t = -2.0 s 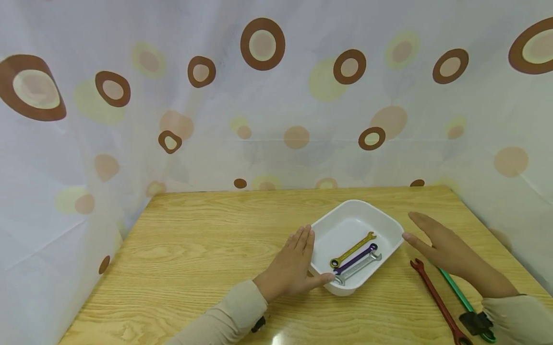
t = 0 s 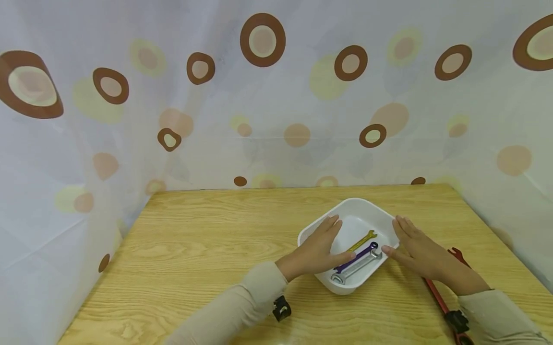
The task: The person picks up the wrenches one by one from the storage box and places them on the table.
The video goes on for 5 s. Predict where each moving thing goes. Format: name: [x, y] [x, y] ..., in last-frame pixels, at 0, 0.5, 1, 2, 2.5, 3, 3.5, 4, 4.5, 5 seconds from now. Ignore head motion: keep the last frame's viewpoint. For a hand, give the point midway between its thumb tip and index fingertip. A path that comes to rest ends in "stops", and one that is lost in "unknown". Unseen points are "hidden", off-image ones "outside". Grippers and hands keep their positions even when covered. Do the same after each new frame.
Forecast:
gold ratchet wrench: [354, 246] [354, 246] [354, 246] [353, 247] [358, 249] [359, 245] [360, 241] [358, 236] [358, 232] [344, 219]
left hand: [351, 233] [361, 235] [361, 243] [356, 244] [360, 248] [358, 246] [361, 243] [361, 239] [362, 235] [350, 220]

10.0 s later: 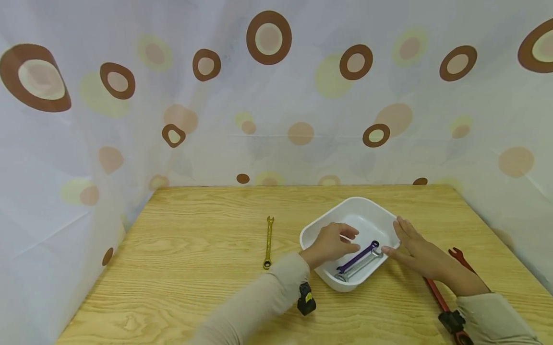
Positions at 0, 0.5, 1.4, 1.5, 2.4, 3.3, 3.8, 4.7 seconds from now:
purple ratchet wrench: [358, 257] [358, 257] [359, 256] [359, 256] [360, 255] [360, 248] [359, 241] [359, 237]
left hand: [362, 238] [370, 247] [360, 253] [360, 254] [362, 256] [362, 248] [363, 243] [366, 236]

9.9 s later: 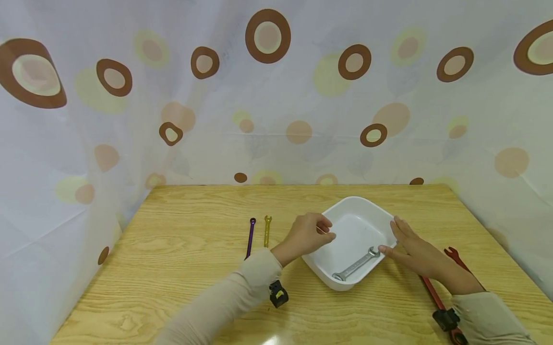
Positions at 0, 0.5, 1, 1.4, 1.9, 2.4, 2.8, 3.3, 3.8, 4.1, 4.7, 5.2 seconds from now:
silver open-end wrench: [357, 264] [357, 264] [357, 264] [358, 264] [359, 264] [360, 264] [362, 258] [361, 255] [360, 252] [361, 248] [356, 233] [326, 211]
left hand: [337, 229] [361, 249] [365, 257] [361, 259] [363, 265] [363, 264] [365, 259] [364, 255] [364, 251] [365, 247] [361, 231] [333, 208]

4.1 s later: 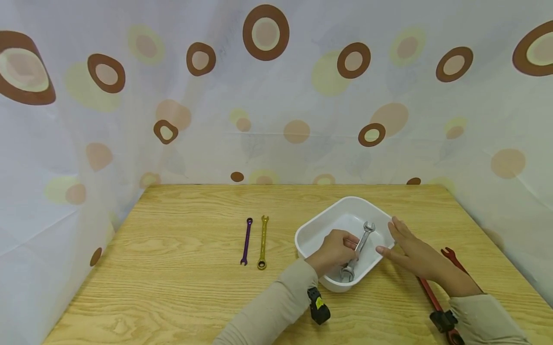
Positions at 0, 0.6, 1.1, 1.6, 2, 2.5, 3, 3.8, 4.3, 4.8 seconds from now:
silver open-end wrench: [359, 249] [354, 234] [324, 212] [276, 210] [243, 222] [230, 237] stops
left hand: [362, 248] [359, 231] [331, 209] [283, 206] [252, 217] [239, 232] stops

